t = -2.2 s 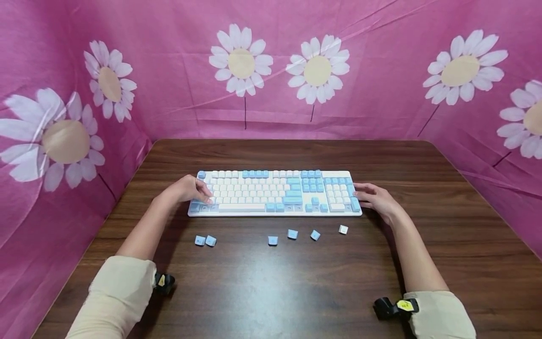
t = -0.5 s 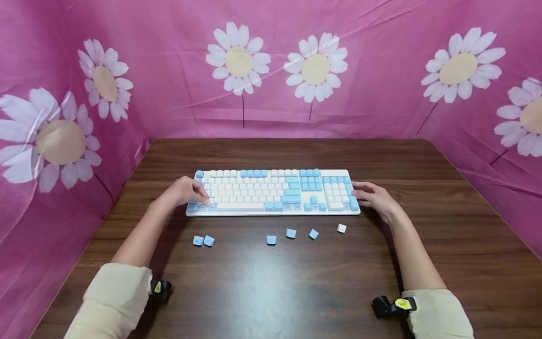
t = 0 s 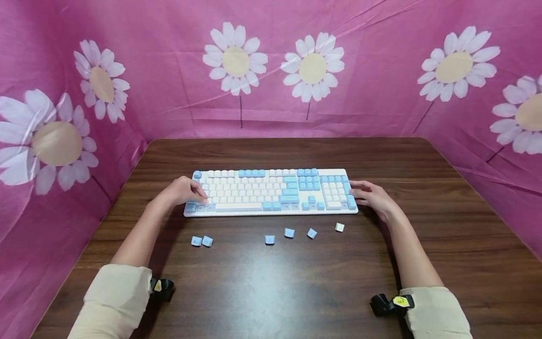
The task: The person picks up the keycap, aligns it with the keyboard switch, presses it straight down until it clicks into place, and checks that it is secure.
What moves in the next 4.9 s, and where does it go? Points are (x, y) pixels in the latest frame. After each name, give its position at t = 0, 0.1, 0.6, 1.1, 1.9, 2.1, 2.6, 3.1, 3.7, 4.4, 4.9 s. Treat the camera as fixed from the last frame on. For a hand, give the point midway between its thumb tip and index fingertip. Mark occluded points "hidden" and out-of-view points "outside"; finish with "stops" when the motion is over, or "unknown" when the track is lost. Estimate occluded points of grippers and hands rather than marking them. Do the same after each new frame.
left hand: (208, 202) (208, 202) (209, 201) (207, 201) (194, 220) (193, 230) (197, 243) stops

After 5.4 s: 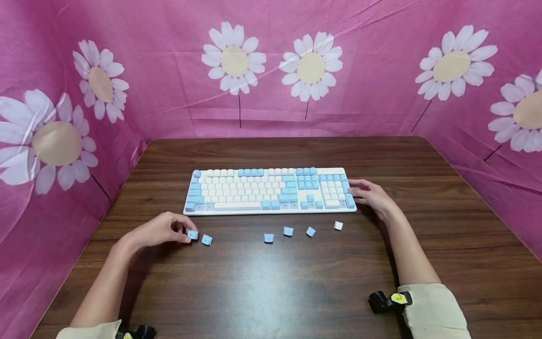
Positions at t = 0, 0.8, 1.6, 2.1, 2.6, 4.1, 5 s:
light blue keycap: (193, 234) (195, 225) (195, 217) (195, 212) (194, 206) (199, 205) (199, 205)
left hand: (196, 240) (197, 228) (197, 219) (197, 213) (196, 207) stops

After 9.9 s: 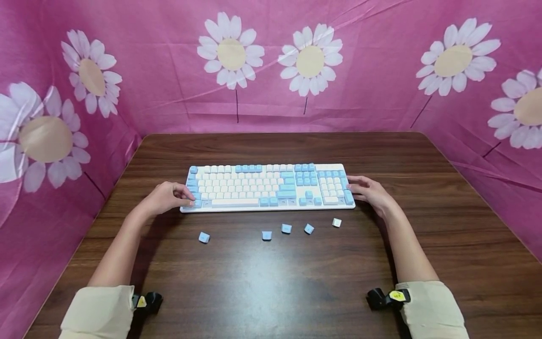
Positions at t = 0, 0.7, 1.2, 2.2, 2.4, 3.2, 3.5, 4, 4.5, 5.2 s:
light blue keycap: (204, 237) (204, 237) (204, 237) (204, 237) (204, 238) (204, 237) (204, 236) (205, 234) (206, 228) (204, 221)
left hand: (196, 204) (195, 208) (200, 220) (208, 238) (210, 239) (208, 241) (208, 241) (208, 239) (210, 233) (207, 225)

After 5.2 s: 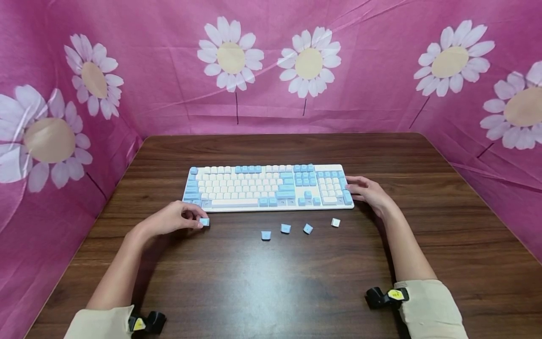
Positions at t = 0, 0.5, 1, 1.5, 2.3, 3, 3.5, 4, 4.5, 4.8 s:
light blue keycap: (204, 221) (204, 216) (203, 208) (204, 204) stops
left hand: (208, 225) (207, 218) (207, 209) (206, 205) stops

